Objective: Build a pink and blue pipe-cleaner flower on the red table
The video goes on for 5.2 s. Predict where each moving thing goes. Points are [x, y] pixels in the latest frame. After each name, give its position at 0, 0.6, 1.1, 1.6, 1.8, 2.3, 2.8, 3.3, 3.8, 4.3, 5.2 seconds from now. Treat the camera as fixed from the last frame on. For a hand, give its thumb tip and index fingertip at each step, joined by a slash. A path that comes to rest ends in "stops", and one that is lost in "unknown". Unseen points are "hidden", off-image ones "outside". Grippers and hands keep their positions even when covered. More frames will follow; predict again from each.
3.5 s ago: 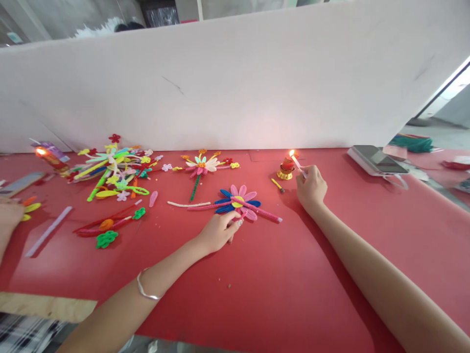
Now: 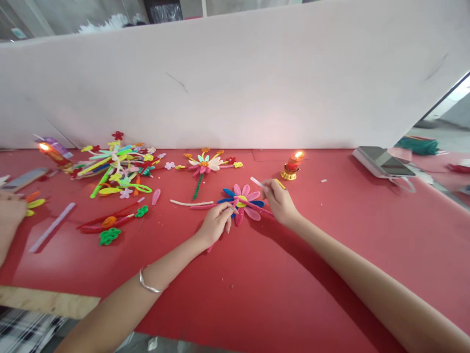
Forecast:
short translucent glue stick: [258, 183] [246, 201] [245, 202] [248, 204] [249, 205] [257, 193] [252, 198] [248, 199] stops
pink pipe-cleaner stem: [221, 231] [221, 230] [221, 231] [221, 230] [221, 231] [220, 215] [220, 213] [221, 211] [222, 213] [221, 213] hidden
left hand: [233, 207]/[236, 214] [235, 207]/[238, 214] [236, 207]/[238, 215] [237, 208]/[238, 217] [238, 210]/[239, 218] [230, 208]/[230, 213] [224, 211]/[230, 205] stops
right hand: [266, 188]/[261, 189] [251, 203]/[254, 214] [251, 204]/[251, 213] [251, 205]/[253, 213] [251, 205]/[257, 213] [260, 194]/[260, 200] [255, 200]/[255, 203] [253, 200]/[253, 205] stops

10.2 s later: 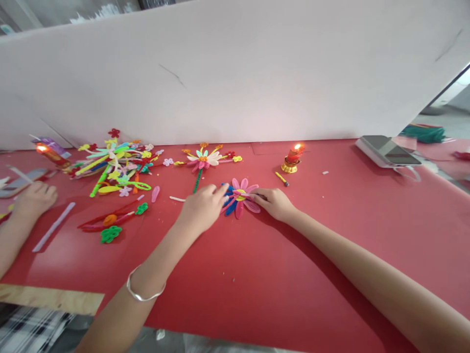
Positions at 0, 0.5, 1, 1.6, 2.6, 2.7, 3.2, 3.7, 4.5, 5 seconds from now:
short translucent glue stick: [245, 194] [245, 194] [245, 194] [308, 156] [301, 156] stops
red pipe cleaner with pale tip: [123, 207] [124, 206] [124, 205] [165, 178] [252, 245] [252, 246] [258, 245] stops
left hand: [221, 196]/[225, 185] [135, 195]/[138, 191] [125, 196]/[125, 200] [167, 170]/[165, 168] [243, 238]/[252, 235] [243, 235]/[247, 234] [243, 233]/[243, 231] stops
right hand: [252, 195]/[250, 200] [252, 195]/[250, 200] [251, 196]/[249, 199] [309, 160]/[300, 160] [301, 161]/[300, 163] [302, 160]/[299, 164] [302, 160]/[299, 165] [302, 161]/[297, 166] [308, 158]/[299, 162] [307, 157]/[299, 166]

